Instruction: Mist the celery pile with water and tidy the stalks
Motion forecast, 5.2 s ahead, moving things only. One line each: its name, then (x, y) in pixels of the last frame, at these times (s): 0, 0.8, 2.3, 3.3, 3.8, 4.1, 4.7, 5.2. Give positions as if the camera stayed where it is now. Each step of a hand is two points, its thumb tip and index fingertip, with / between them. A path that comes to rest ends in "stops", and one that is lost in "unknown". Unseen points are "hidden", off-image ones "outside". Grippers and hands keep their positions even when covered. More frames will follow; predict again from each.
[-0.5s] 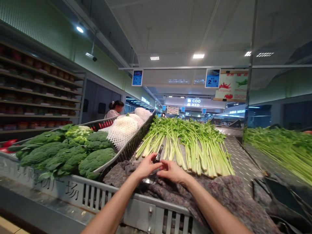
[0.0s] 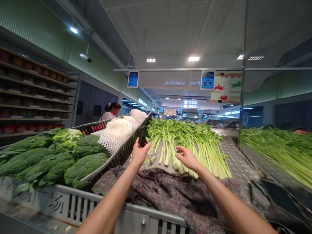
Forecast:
clear spray bottle with black trigger: (146, 150) (162, 159) (158, 157) (158, 158) (159, 159) (158, 159) (158, 159) (160, 155)
left hand: (152, 143)/(148, 142) (168, 154)/(165, 144) (163, 152)/(162, 144) (162, 153)/(162, 146) (163, 153)/(162, 147) (162, 153)/(161, 147) (163, 153)/(162, 147) (165, 149)/(164, 143)
right hand: (176, 155)/(175, 148) (161, 174)/(162, 157) (205, 147)/(207, 143) (200, 152)/(201, 147) (199, 153)/(200, 148) stops

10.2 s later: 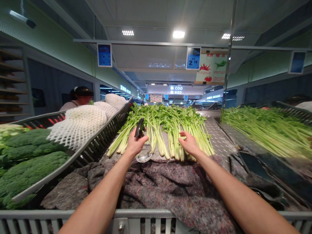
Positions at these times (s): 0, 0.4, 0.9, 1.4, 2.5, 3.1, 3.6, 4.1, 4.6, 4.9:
left hand: (147, 137)/(147, 130) (147, 137)/(146, 131) (148, 138)/(147, 130) (146, 136)/(146, 130) (152, 140)/(152, 132) (152, 141)/(153, 133) (151, 138)/(151, 131) (150, 138)/(150, 131) (153, 140)/(152, 132) (153, 140)/(153, 133)

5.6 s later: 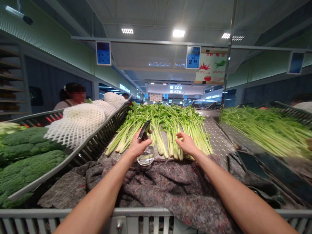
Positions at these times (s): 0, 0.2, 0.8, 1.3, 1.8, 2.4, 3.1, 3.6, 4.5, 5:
clear spray bottle with black trigger: (145, 146) (144, 145) (146, 147) (145, 147) (152, 151) (163, 153) (188, 140) (189, 140) (198, 139) (203, 138)
left hand: (151, 140)/(152, 132) (151, 138)/(151, 132) (152, 139)/(153, 133) (151, 139)/(152, 132) (158, 137)/(155, 133) (161, 140)/(160, 129) (139, 129)/(136, 127) stops
right hand: (177, 139)/(176, 135) (176, 140)/(175, 136) (176, 140)/(175, 136) (176, 140)/(175, 137) (154, 146)/(156, 133) (158, 140)/(159, 132) (186, 127)/(186, 124) (188, 126)/(188, 122) unknown

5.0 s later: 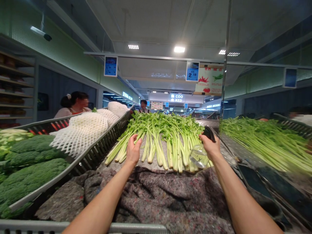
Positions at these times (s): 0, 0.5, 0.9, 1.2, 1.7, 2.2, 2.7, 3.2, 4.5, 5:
clear spray bottle with black trigger: (202, 150) (206, 149) (209, 149) (205, 148) (203, 150) (200, 150) (200, 152) stops

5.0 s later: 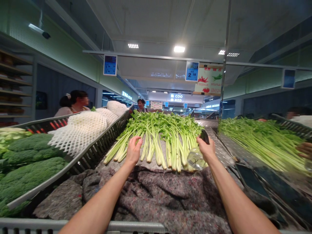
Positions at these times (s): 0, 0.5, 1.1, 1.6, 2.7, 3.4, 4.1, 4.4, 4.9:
clear spray bottle with black trigger: (199, 153) (199, 153) (198, 151) (197, 150) (194, 150) (197, 152) (191, 154) (192, 153) (190, 154)
right hand: (198, 138)/(198, 137) (199, 139)/(199, 136) (197, 137)/(198, 133) (197, 137)/(198, 134) (195, 138)/(195, 135) (197, 138)/(198, 136) (188, 140)/(187, 137) (191, 139)/(191, 136) (187, 140)/(186, 137)

